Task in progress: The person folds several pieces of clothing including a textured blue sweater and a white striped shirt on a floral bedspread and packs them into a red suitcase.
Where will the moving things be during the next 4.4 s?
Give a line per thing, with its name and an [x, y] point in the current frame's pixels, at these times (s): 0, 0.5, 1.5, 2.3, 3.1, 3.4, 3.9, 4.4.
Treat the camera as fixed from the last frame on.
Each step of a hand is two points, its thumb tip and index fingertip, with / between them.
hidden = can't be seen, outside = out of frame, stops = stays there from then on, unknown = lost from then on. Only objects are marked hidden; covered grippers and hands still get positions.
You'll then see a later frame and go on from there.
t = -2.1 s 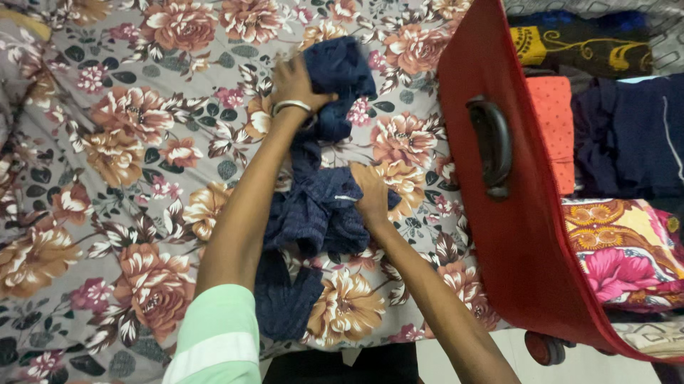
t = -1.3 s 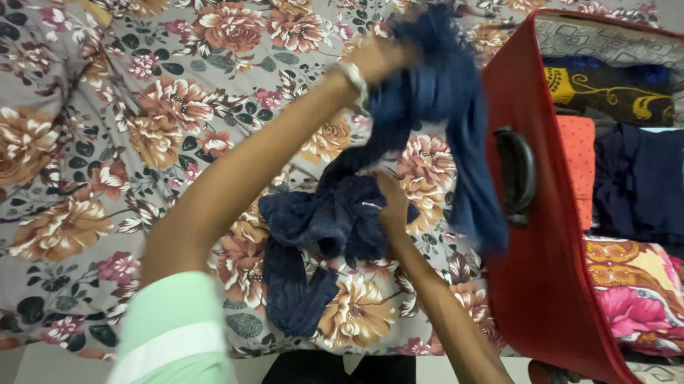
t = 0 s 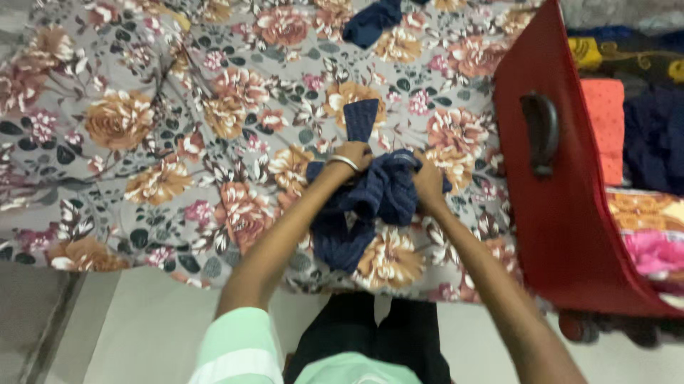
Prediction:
navy ribbed zip-neck sweater: [369, 194] [372, 144] [359, 168] [384, 192] [355, 209] [328, 205] [316, 238] [303, 181]
left hand: [375, 154]/[366, 150] [312, 125]/[315, 100] [310, 194]/[302, 182] [350, 144]/[345, 128] [358, 114]/[343, 48] [262, 27]/[272, 7] [273, 164]/[302, 163] [166, 68]/[168, 46]
right hand: [408, 164]/[412, 157] [472, 136]/[461, 114] [462, 198]/[463, 179] [423, 135]/[410, 135] [382, 137]/[380, 116] [371, 104]/[374, 106] [323, 144]/[321, 127] [395, 78]/[385, 74]

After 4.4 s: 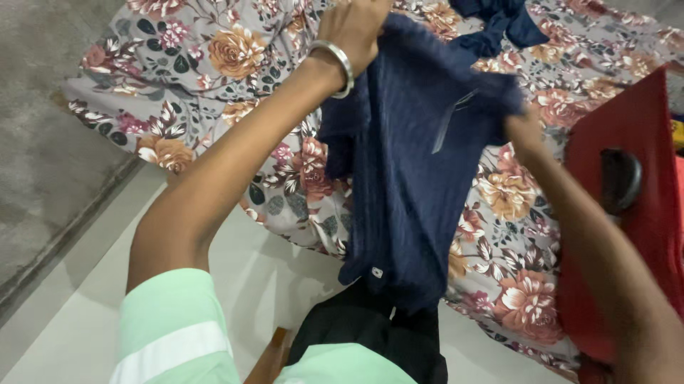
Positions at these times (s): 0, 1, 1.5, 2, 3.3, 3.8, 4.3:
navy ribbed zip-neck sweater: [411, 160] [462, 136] [419, 232] [442, 125] [444, 119] [444, 119] [444, 108]
right hand: [506, 115]/[497, 109] [658, 83]/[669, 77] [610, 351]/[572, 324] [495, 133]/[498, 125] [448, 142]/[465, 127] [448, 139]/[463, 124] [436, 141]/[450, 134]

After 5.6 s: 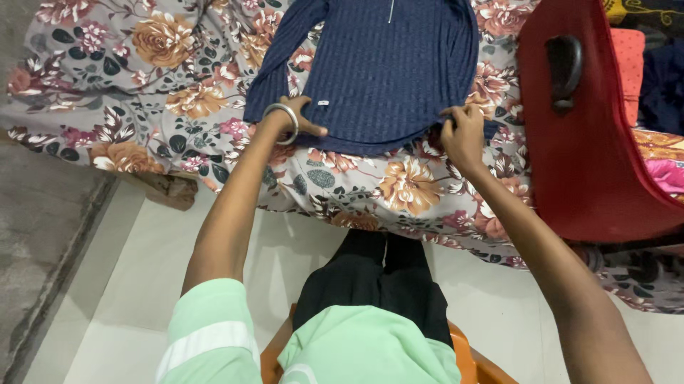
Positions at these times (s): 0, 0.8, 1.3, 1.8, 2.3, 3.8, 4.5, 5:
navy ribbed zip-neck sweater: [385, 69] [380, 83] [381, 73] stops
left hand: [321, 134]/[307, 99] [281, 147]/[285, 134] [351, 98]/[347, 85] [354, 135]/[341, 111] [351, 136]/[337, 112] [345, 153]/[338, 134] stops
right hand: [450, 122]/[445, 116] [466, 162]/[459, 159] [410, 112]/[413, 94] [386, 138]/[400, 117] [383, 143]/[397, 122] [385, 164]/[396, 143] stops

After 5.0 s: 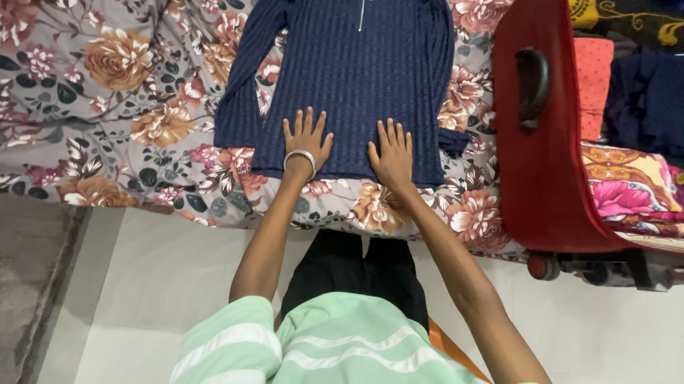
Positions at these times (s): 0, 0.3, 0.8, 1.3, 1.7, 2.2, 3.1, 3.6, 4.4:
left hand: [330, 136]/[321, 112] [330, 136]/[322, 112] [329, 137]/[321, 113] [327, 135]/[318, 111] [326, 134]/[317, 112] [324, 133]/[315, 111] [337, 127]/[327, 98] [337, 131]/[327, 106] [331, 140]/[319, 113]
right hand: [371, 146]/[381, 123] [370, 146]/[381, 124] [370, 146]/[382, 123] [369, 143]/[380, 121] [367, 144]/[379, 122] [366, 143]/[376, 120] [371, 135]/[384, 106] [371, 134]/[387, 106] [353, 138]/[365, 113]

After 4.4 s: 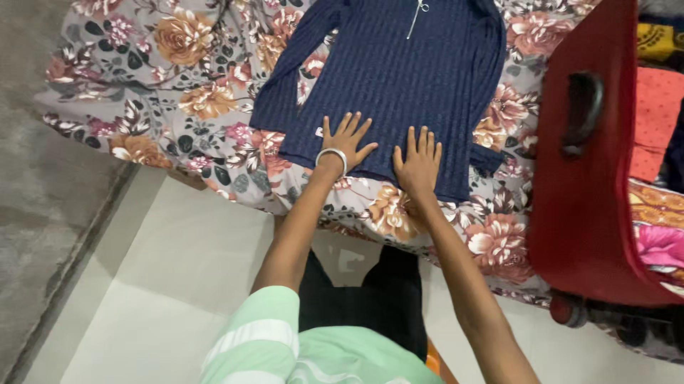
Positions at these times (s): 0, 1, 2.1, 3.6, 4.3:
navy ribbed zip-neck sweater: [395, 89] [387, 55] [390, 58] [390, 74] [418, 96]
left hand: [375, 145]/[369, 117] [290, 51]/[259, 26] [191, 40]/[137, 32] [384, 159]/[396, 141] [512, 191]/[499, 146]
right hand: [396, 147]/[412, 126] [393, 88]/[414, 74] [359, 92]/[380, 57] [459, 58]/[474, 46] [540, 125]/[541, 136]

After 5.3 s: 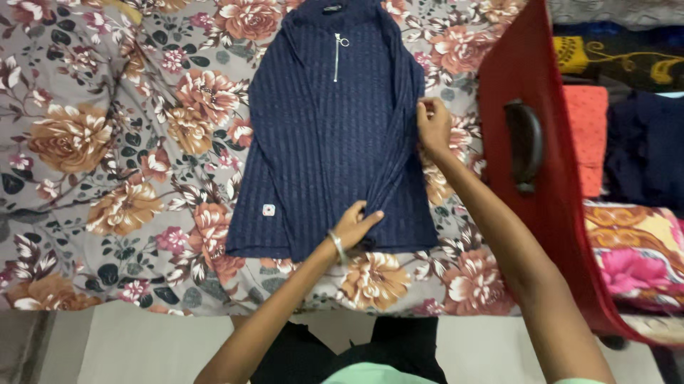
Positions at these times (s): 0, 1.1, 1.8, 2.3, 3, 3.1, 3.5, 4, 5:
navy ribbed zip-neck sweater: [335, 139] [329, 136] [330, 128] [323, 136] [338, 138] [336, 136] [334, 138] [319, 128] [311, 147]
left hand: [381, 211]/[374, 208] [332, 234]/[327, 233] [333, 230]/[318, 221] [275, 188]/[269, 183] [291, 24]/[272, 17] [283, 10]/[277, 3] [292, 40]/[281, 24] [283, 26]/[270, 4] [251, 128]/[263, 121]
right hand: [421, 102]/[421, 102] [397, 88]/[408, 71] [413, 77]/[419, 46] [415, 61]/[412, 54] [369, 42]/[384, 37] [369, 44]/[381, 34] [362, 33]/[371, 19] [364, 13]/outside [348, 136]/[345, 125]

